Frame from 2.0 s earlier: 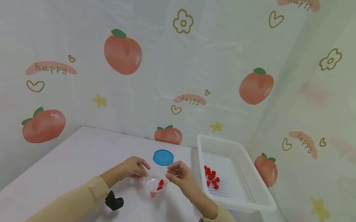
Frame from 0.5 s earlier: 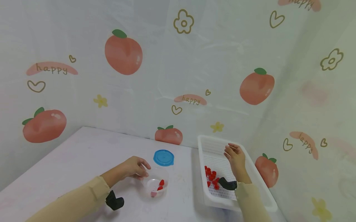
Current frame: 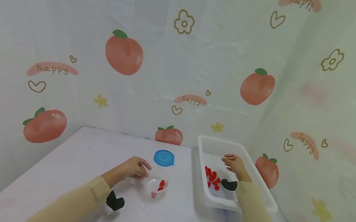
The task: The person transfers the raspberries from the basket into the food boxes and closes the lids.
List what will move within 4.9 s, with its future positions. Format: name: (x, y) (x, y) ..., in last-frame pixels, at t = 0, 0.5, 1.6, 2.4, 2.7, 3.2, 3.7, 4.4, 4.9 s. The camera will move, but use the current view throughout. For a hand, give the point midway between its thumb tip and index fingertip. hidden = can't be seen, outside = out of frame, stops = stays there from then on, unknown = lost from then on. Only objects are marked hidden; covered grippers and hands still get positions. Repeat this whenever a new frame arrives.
red raspberry: (218, 180) (218, 180) (218, 181) (219, 155) (219, 149) (213, 144) (196, 150) (177, 166) (171, 173)
right hand: (223, 159) (217, 174) (219, 184) (217, 157) (216, 151) (209, 145) (193, 152) (173, 167) (167, 175)

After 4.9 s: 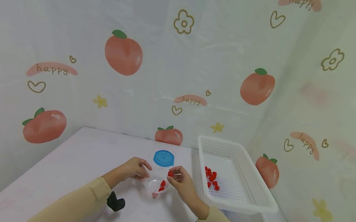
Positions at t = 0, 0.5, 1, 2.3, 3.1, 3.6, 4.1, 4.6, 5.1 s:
red raspberry: (171, 174) (168, 177) (166, 177) (159, 188) stops
right hand: (166, 175) (163, 179) (162, 180) (163, 180) (163, 176) (177, 157) (201, 140) (214, 147) (215, 160)

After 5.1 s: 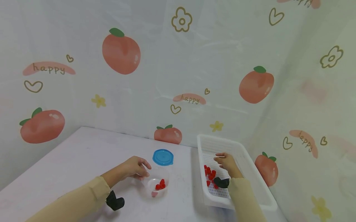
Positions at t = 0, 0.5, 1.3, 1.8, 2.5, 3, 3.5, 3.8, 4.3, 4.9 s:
red raspberry: (214, 173) (214, 173) (216, 171) (219, 154) (221, 142) (216, 139) (193, 149) (180, 160) (170, 174) (170, 176)
right hand: (214, 158) (211, 171) (214, 173) (216, 157) (220, 143) (213, 140) (190, 151) (177, 161) (167, 175) (167, 178)

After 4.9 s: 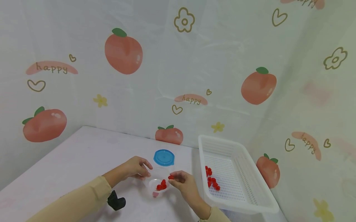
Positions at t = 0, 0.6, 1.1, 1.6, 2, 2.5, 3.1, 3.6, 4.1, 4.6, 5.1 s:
red raspberry: (171, 177) (171, 176) (171, 176) (170, 177) (169, 178) (158, 186) stops
right hand: (168, 179) (167, 178) (166, 179) (166, 179) (166, 180) (167, 180) (166, 176) (187, 151) (217, 138) (221, 146) (210, 165)

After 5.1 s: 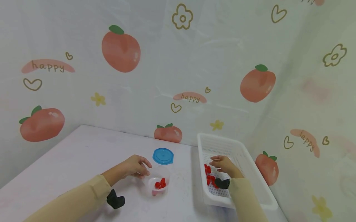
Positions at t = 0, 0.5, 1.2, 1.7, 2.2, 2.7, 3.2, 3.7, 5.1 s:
red raspberry: (212, 178) (212, 178) (212, 178) (213, 177) (215, 154) (213, 144) (201, 141) (187, 148) (170, 175)
right hand: (209, 163) (210, 173) (212, 180) (212, 177) (213, 157) (211, 145) (199, 142) (184, 150) (166, 176)

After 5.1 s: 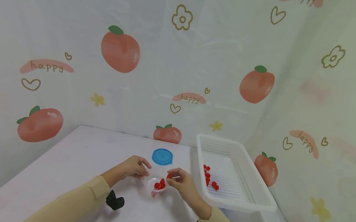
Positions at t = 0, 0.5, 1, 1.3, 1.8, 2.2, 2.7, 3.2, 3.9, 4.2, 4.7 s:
red raspberry: (169, 176) (168, 178) (150, 185) stops
right hand: (165, 177) (163, 179) (163, 179) (164, 178) (172, 163) (196, 141) (213, 142) (212, 158) (210, 176) (209, 178) (208, 178)

